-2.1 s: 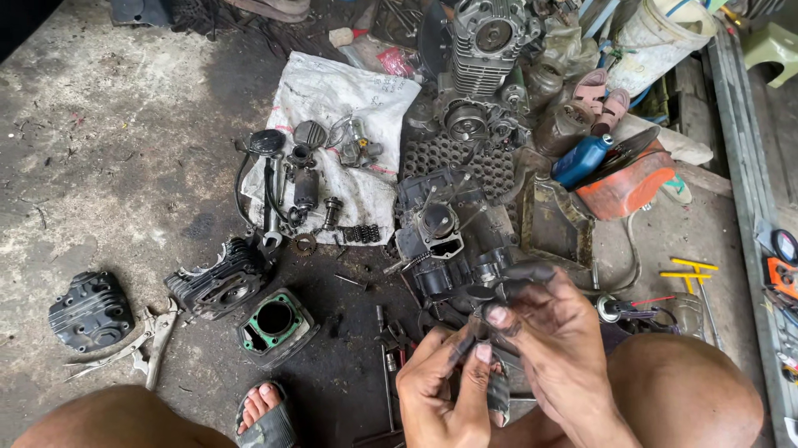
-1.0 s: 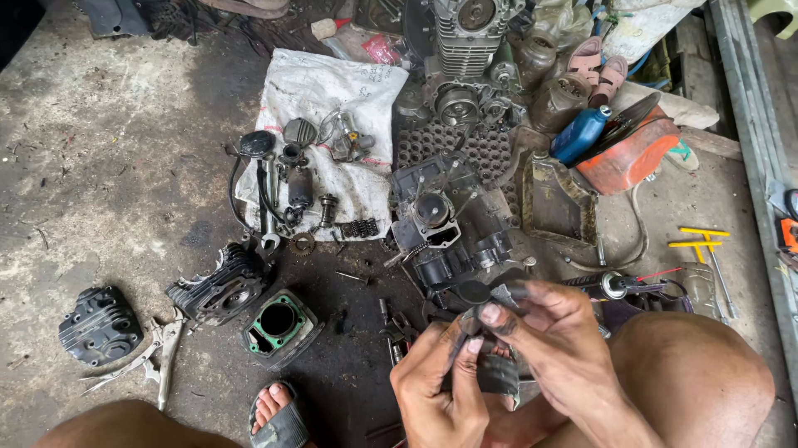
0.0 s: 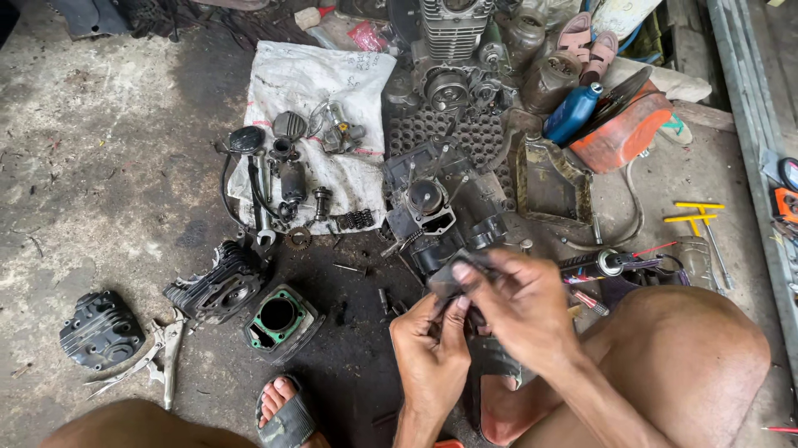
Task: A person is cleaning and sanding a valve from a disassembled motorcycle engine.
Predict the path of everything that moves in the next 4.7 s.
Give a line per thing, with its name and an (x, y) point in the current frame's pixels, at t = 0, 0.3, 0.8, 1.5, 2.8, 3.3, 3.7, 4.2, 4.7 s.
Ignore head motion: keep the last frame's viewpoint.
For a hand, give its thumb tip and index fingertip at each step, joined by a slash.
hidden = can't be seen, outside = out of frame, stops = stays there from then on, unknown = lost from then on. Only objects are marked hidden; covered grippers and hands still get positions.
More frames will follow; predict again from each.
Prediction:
metal engine valve: (456, 291) (456, 288) (449, 289) (445, 295) (430, 288) (446, 298) (451, 303) stops
piece of dark gray sandpaper: (454, 274) (459, 264) (446, 272) (438, 277) (468, 273) (451, 277) (443, 284) (452, 277) (442, 280)
left hand: (459, 297)/(470, 316) (460, 297)/(475, 305) (452, 293)/(460, 306) (457, 294)/(464, 295) (441, 305)/(460, 305) (447, 307)/(461, 326) (451, 306)/(463, 321) (453, 304)/(454, 298) (451, 302)/(460, 306)
right hand: (463, 267)/(461, 272) (463, 257)/(463, 273) (452, 265)/(450, 267) (449, 267)/(445, 267) (473, 272)/(461, 275) (461, 274)/(459, 281) (459, 277)/(460, 289) (464, 272)/(461, 285) (456, 278)/(449, 278)

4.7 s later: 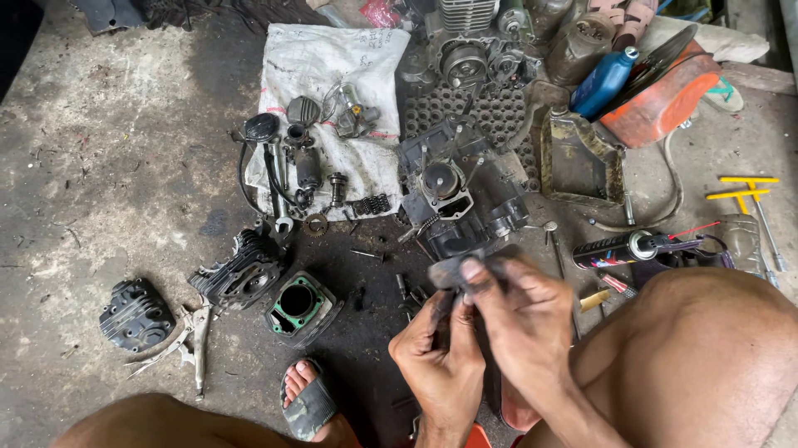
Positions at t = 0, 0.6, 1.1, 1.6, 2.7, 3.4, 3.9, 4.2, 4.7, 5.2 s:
metal engine valve: (464, 292) (460, 294) (461, 286) (459, 287) (471, 287) (466, 278) (490, 300) (490, 295) (481, 299) (477, 293)
piece of dark gray sandpaper: (454, 270) (450, 275) (472, 266) (477, 268) (498, 283) (533, 249) (522, 273) (528, 280) (510, 287) (555, 252)
left hand: (463, 294)/(473, 298) (464, 294)/(467, 295) (460, 296)/(468, 301) (455, 298)/(472, 309) (470, 317)/(492, 337) (456, 306)/(486, 329) (471, 321)/(486, 360) (479, 322)/(501, 318) (459, 316)/(486, 347) (473, 319)/(501, 318)
right hand: (468, 267)/(462, 268) (469, 268)/(462, 265) (479, 257)/(470, 269) (477, 264)/(468, 267) (491, 289)/(481, 290) (571, 252)/(532, 246) (517, 275)/(524, 270) (519, 274)/(520, 275) (508, 292)/(505, 283) (545, 264)/(549, 243)

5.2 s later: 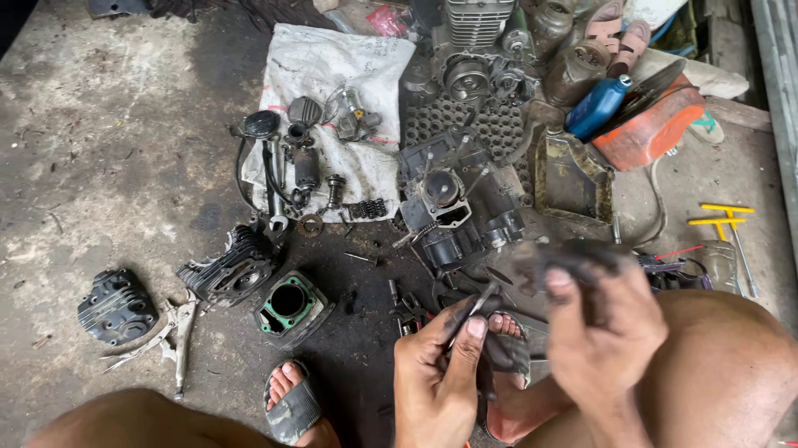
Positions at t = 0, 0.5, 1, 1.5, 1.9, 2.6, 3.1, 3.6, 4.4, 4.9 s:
metal engine valve: (485, 296) (488, 294) (497, 286) (501, 287) (507, 286) (494, 287) (489, 322) (487, 324) (469, 321) (455, 316)
piece of dark gray sandpaper: (561, 261) (522, 281) (522, 294) (527, 286) (533, 276) (553, 265) (540, 301) (529, 312) (522, 276) (491, 312)
left hand: (481, 321)/(507, 322) (501, 325)/(507, 284) (503, 324)/(511, 309) (512, 326)/(517, 318) (501, 328)/(505, 300) (486, 316)/(497, 294) (469, 306)/(488, 300) (473, 312)/(487, 290) (459, 320)/(479, 320) (442, 322)/(471, 326)
right hand: (552, 272)/(555, 252) (523, 288)/(524, 272) (519, 308)/(523, 282) (514, 302)/(518, 288) (518, 295)/(520, 269) (545, 276)/(556, 267) (529, 320)/(532, 297) (502, 320)/(502, 304) (546, 322)/(558, 278) (499, 328)/(488, 311)

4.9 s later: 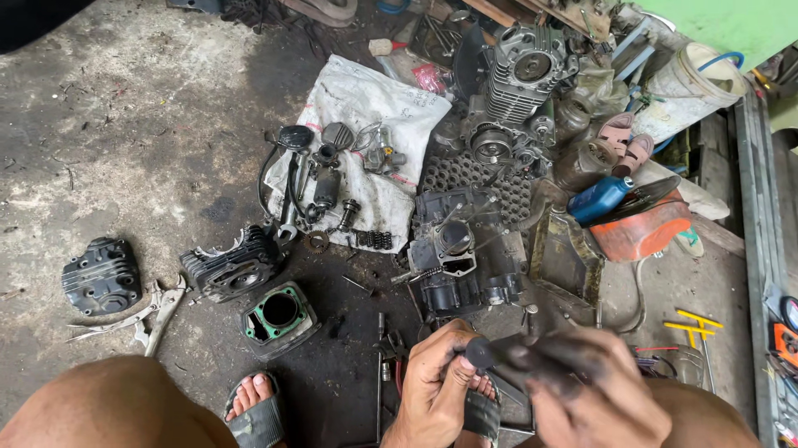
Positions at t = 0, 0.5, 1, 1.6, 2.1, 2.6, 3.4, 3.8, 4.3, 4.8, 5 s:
piece of dark gray sandpaper: (521, 356) (515, 356) (546, 302) (501, 321) (492, 330) (494, 313) (491, 335) (492, 325) (502, 312) (505, 315) (501, 331)
left hand: (470, 357)/(489, 368) (475, 358)/(492, 378) (464, 359)/(480, 370) (463, 349)/(477, 356) (474, 352)/(473, 369) (473, 350)/(475, 366) (473, 350)/(479, 362) (475, 349)/(478, 363) (479, 343)/(483, 368) (485, 354)/(497, 371) (484, 353)/(485, 376)
right hand: (527, 372)/(517, 355) (517, 367)/(518, 353) (559, 328)/(548, 311) (489, 338)/(488, 308) (492, 351)/(485, 319) (486, 347)/(482, 324) (483, 344)/(490, 333) (485, 335)/(503, 329) (498, 324)/(512, 318) (501, 325)/(509, 317) (501, 337)/(512, 328)

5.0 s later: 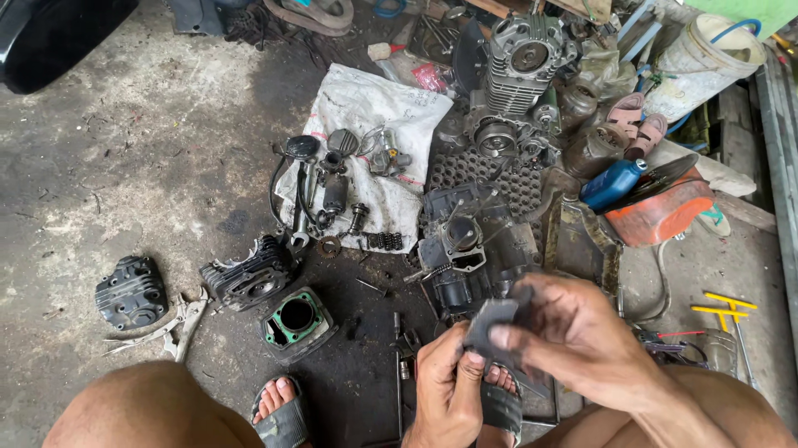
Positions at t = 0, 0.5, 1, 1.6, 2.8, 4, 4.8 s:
metal engine valve: (481, 343) (476, 337) (454, 358) (450, 359) (431, 265) (432, 282) (432, 283)
piece of dark gray sandpaper: (496, 324) (500, 300) (485, 306) (466, 336) (480, 234) (463, 267) (452, 266)
left hand: (477, 346)/(482, 369) (466, 346)/(480, 350) (476, 334)/(452, 382) (475, 341)/(447, 378) (457, 251)/(447, 293) (464, 275)/(428, 299) (467, 272)/(427, 303)
right hand: (496, 329)/(507, 321) (498, 315)/(502, 313) (472, 331)/(477, 327) (466, 345)/(477, 341) (478, 260)/(477, 255) (456, 281)/(464, 281) (447, 281)/(453, 270)

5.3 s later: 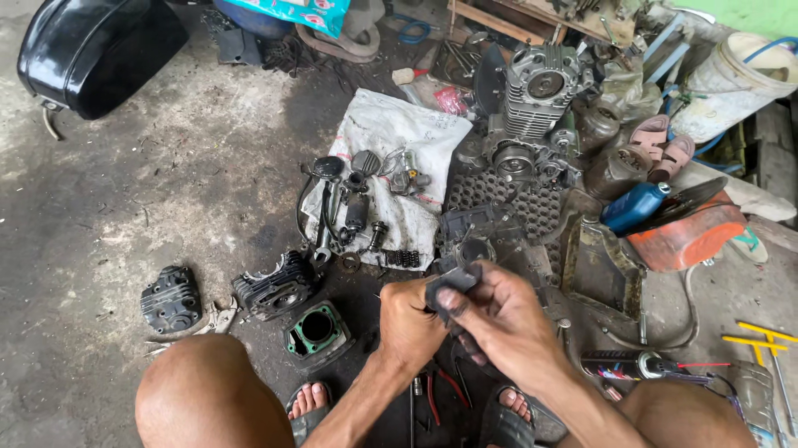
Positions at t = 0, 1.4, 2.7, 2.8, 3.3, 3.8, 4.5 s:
left hand: (454, 290)/(433, 318) (456, 289)/(437, 318) (449, 299)/(439, 323) (443, 307)/(437, 330) (449, 293)/(430, 320) (452, 300)/(441, 330) (454, 298)/(428, 331)
right hand: (440, 294)/(445, 296) (442, 295)/(446, 282) (435, 298)/(439, 279) (437, 292)/(443, 274) (432, 296)/(444, 293) (433, 296)/(444, 286) (434, 290)/(440, 281)

